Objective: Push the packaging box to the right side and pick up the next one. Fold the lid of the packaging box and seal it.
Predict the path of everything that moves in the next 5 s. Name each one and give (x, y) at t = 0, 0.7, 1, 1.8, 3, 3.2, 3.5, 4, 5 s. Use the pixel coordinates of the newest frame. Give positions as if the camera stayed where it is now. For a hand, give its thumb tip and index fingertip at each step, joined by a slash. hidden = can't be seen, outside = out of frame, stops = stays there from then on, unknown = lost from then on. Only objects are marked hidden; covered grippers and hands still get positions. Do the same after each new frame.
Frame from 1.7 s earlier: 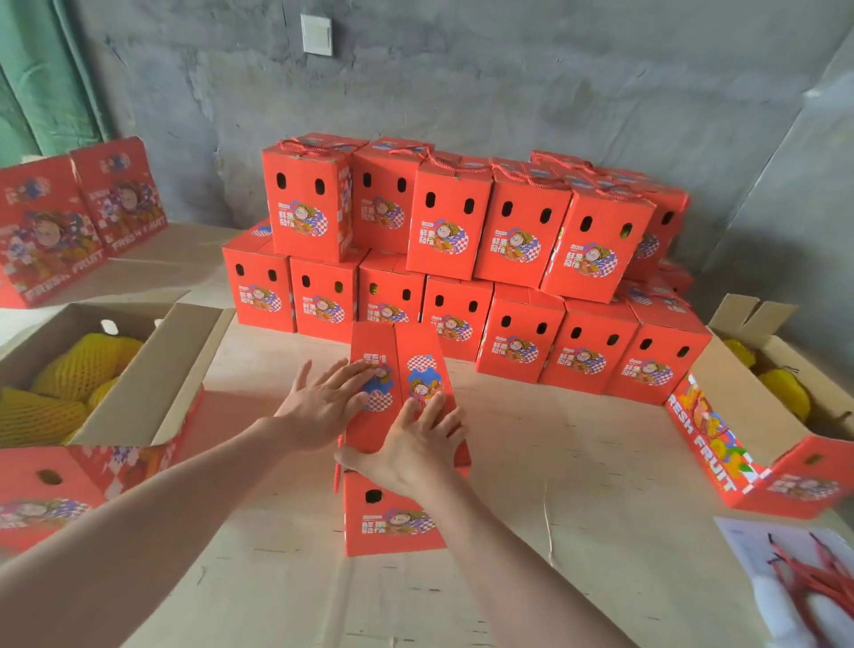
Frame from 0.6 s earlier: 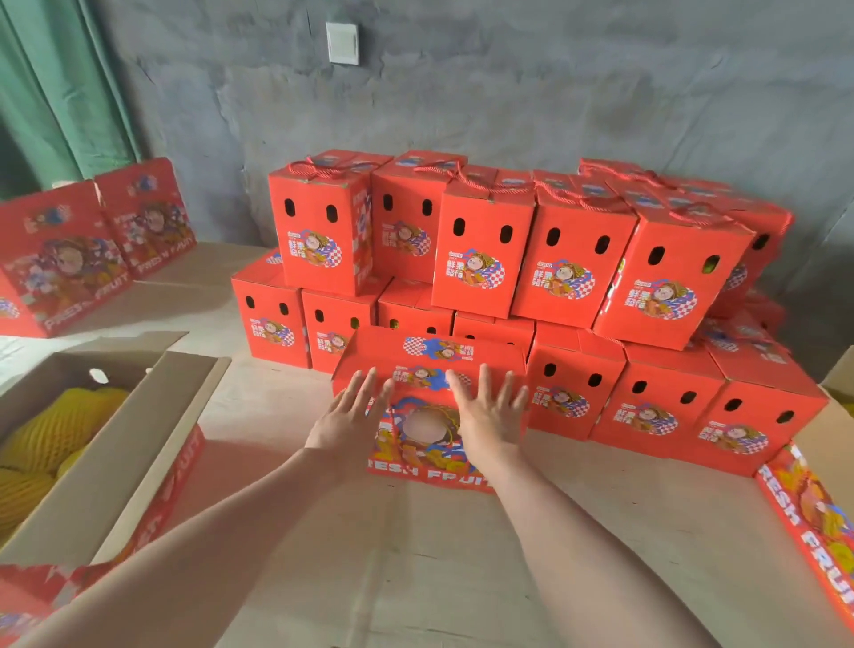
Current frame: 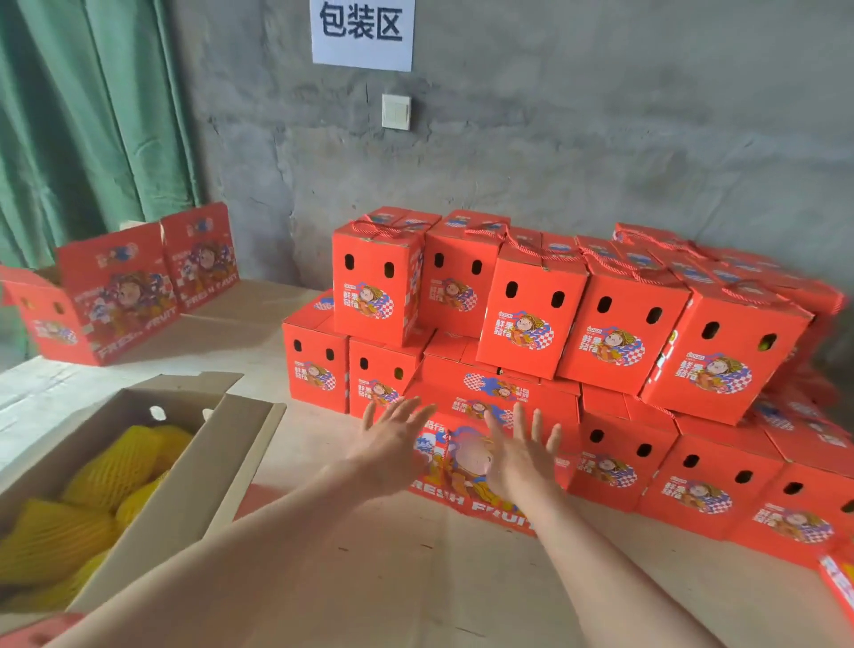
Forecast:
red fruit gift box: (113, 521) (127, 528) (179, 523) (266, 568) (409, 639) (406, 642) (405, 644) (407, 644) (424, 636)
left hand: (426, 450)/(435, 399) (107, 596)/(81, 636) (192, 491)/(179, 528) (153, 561)/(157, 566) outside (219, 572)/(202, 531) (290, 530)/(309, 526) (329, 567)/(354, 533) (301, 599)/(327, 567)
right hand: (494, 456)/(488, 404) (159, 567)/(185, 550) (267, 461)/(300, 423) (263, 620)/(333, 593) outside outside (557, 626)/(567, 555) outside/(576, 627) outside

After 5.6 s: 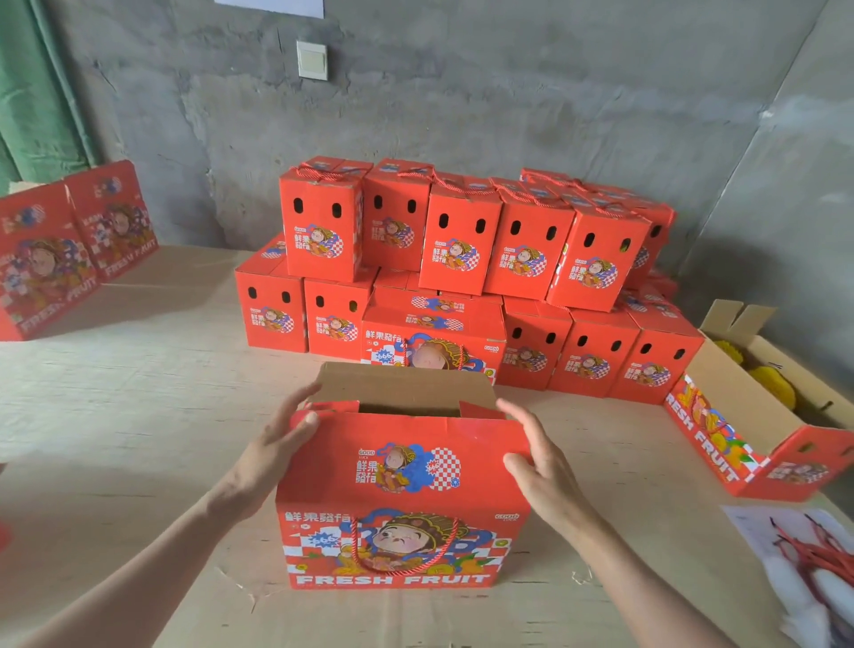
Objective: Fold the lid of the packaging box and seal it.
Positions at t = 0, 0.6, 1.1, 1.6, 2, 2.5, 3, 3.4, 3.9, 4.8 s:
left hand: (321, 415)/(333, 393) (324, 427)/(327, 432) (387, 518)/(359, 432) (389, 513)/(364, 431) (383, 495)/(390, 433) (353, 416)/(301, 368) (327, 415)/(320, 394) (344, 437)/(323, 409) (369, 450)/(337, 405) (374, 437)/(379, 391)
right hand: (503, 452)/(488, 405) (441, 498)/(466, 438) (435, 524)/(454, 434) (433, 513)/(454, 443) (439, 507)/(436, 435) (448, 434)/(464, 385) (463, 440)/(513, 388) (470, 438)/(483, 438) (449, 455)/(438, 409) (452, 438)/(435, 406)

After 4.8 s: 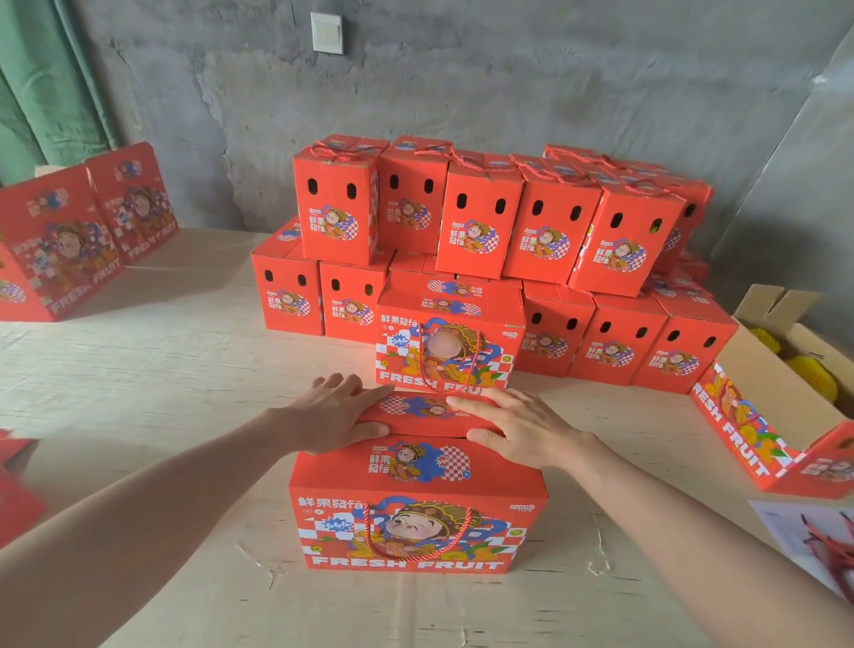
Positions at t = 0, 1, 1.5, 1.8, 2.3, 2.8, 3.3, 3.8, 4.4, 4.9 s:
red fruit gift box: (416, 484) (417, 483) (417, 483) (414, 482) (414, 481) (394, 462) (364, 451) (330, 434) (274, 383) (322, 329)
left hand: (387, 426)/(394, 377) (384, 421)/(395, 384) (421, 416)/(416, 377) (433, 420)/(434, 383) (479, 475)/(449, 425) (378, 427)/(391, 401) (326, 429)/(298, 404) (302, 440)/(305, 390) (215, 376)/(185, 319) (256, 302)/(247, 280)
right hand: (467, 427)/(451, 393) (432, 428)/(415, 397) (471, 409)/(454, 382) (466, 412)/(452, 382) (483, 433)/(466, 406) (445, 440)/(447, 412) (402, 431)/(400, 420) (322, 415)/(363, 365) (297, 386)/(290, 319) (260, 307)/(276, 282)

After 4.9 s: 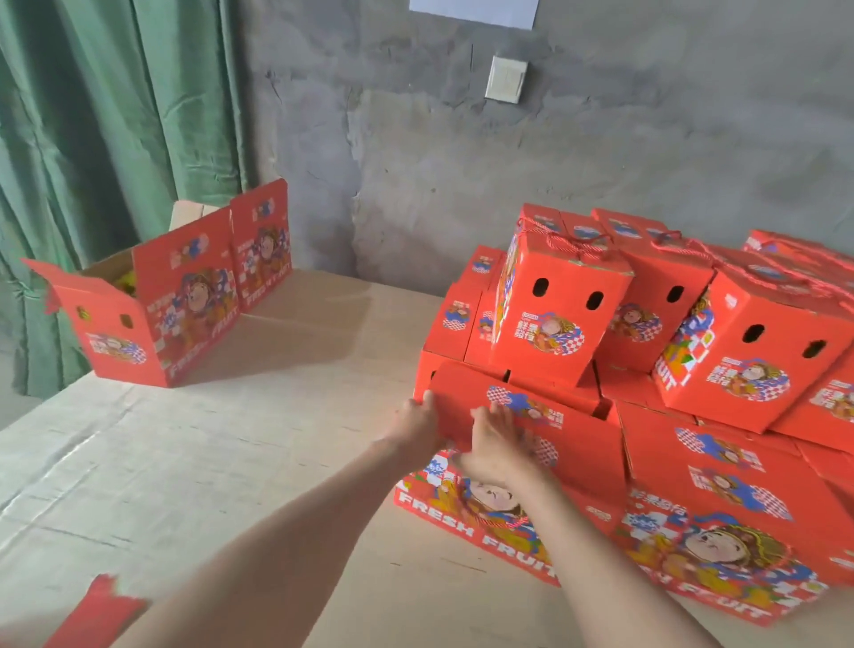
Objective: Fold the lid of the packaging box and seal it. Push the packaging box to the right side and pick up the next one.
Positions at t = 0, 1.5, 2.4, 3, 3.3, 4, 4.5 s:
red fruit gift box: (514, 474) hidden (497, 436) stops
red fruit gift box: (153, 305) (149, 293) (219, 364) (320, 489) (472, 628) outside outside
left hand: (444, 435)/(426, 394) (110, 280)/(113, 281) (148, 348)/(162, 356) unknown
right hand: (451, 446)/(464, 404) (151, 292)/(104, 252) (258, 362)/(265, 355) (394, 514)/(398, 508) outside/(639, 640) outside outside

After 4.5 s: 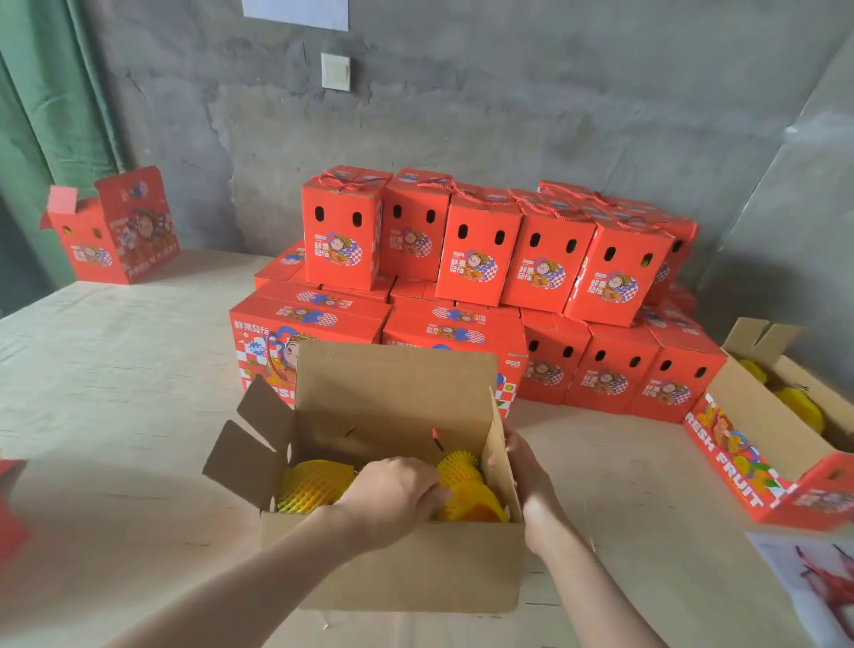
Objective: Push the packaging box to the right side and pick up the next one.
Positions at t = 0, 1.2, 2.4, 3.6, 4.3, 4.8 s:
left hand: (448, 481)/(425, 491) (342, 433)/(350, 401) (319, 452)/(329, 430) (277, 409)/(298, 399) (367, 533)/(355, 421) (373, 529)/(365, 437)
right hand: (492, 422)/(475, 427) (495, 444)/(478, 425) (520, 563)/(470, 479) (499, 461)/(488, 428) (393, 532)/(432, 434) (391, 529)/(425, 456)

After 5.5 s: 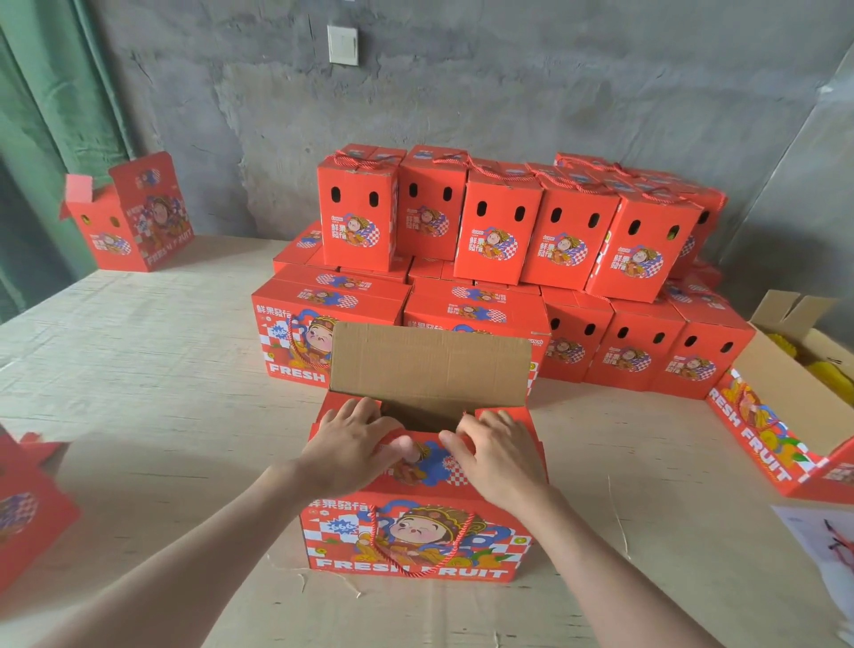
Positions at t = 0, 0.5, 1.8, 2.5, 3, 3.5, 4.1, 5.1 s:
red fruit gift box: (419, 481) (419, 480) (419, 480) (417, 480) (421, 501) (412, 496) (428, 498) (426, 499)
left hand: (418, 442)/(406, 425) (396, 416)/(390, 421) (347, 400)/(340, 425) (333, 373)/(342, 373) (383, 536)/(372, 422) (507, 513)/(490, 466) (414, 398)/(398, 422) (422, 516)/(416, 412)
right hand: (444, 429)/(463, 438) (451, 415)/(462, 431) (447, 414)/(461, 434) (464, 510)/(482, 449) (455, 384)/(462, 381) (364, 414)/(359, 409) (463, 395)/(501, 432) (451, 520)/(441, 418)

